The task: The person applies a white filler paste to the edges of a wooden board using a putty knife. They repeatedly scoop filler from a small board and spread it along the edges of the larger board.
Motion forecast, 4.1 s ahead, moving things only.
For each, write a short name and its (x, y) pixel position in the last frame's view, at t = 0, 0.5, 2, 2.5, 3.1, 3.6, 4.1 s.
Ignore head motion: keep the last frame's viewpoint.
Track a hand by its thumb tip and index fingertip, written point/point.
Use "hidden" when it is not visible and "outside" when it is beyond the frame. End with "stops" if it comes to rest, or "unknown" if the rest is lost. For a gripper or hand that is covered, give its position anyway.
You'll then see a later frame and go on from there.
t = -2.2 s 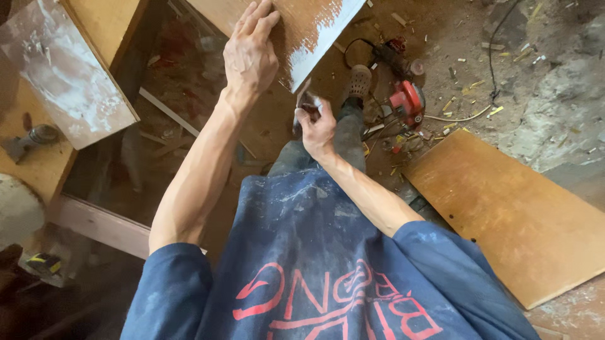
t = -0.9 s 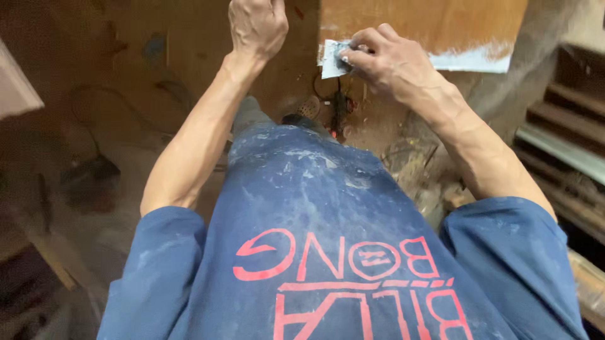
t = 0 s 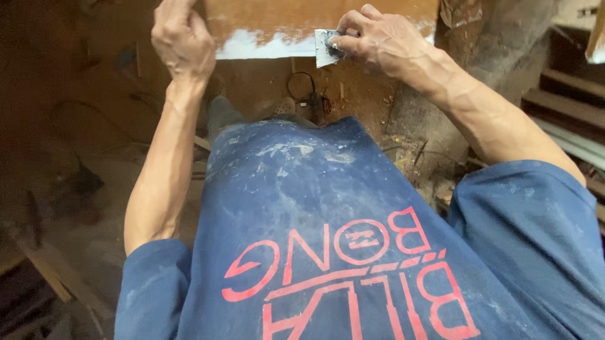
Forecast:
large wooden board with white filler edges: (293, 17) (291, 5) outside outside outside outside outside
putty knife: (331, 46) (434, 35) (351, 61) (346, 63) (331, 67) (327, 64) (318, 66)
left hand: (185, 12)/outside outside outside outside outside outside outside
right hand: (363, 50)/(334, 44) (447, 43)/(443, 37) (342, 67)/(354, 60) (337, 68)/(346, 63) (321, 73)/(335, 68) (314, 72)/(329, 66) (303, 72)/(320, 67)

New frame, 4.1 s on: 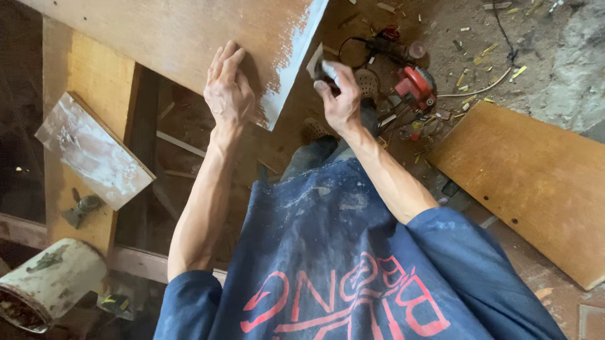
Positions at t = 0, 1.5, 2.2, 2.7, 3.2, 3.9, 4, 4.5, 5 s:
large wooden board with white filler edges: (189, 30) (250, 46) (249, 37) (242, 4) outside outside outside outside outside
putty knife: (321, 67) (300, 108) (288, 108) (303, 105) outside outside outside outside outside
left hand: (235, 71)/(241, 51) (231, 80)/(234, 61) (228, 77)/(235, 58) (224, 73)/(228, 54) (169, 56)/(159, 42) outside/(146, 9) outside/(150, 3) outside/(142, 0) outside
right hand: (316, 84)/(323, 66) (296, 120)/(301, 105) (285, 118)/(290, 103) (292, 113)/(300, 96) outside outside outside outside outside

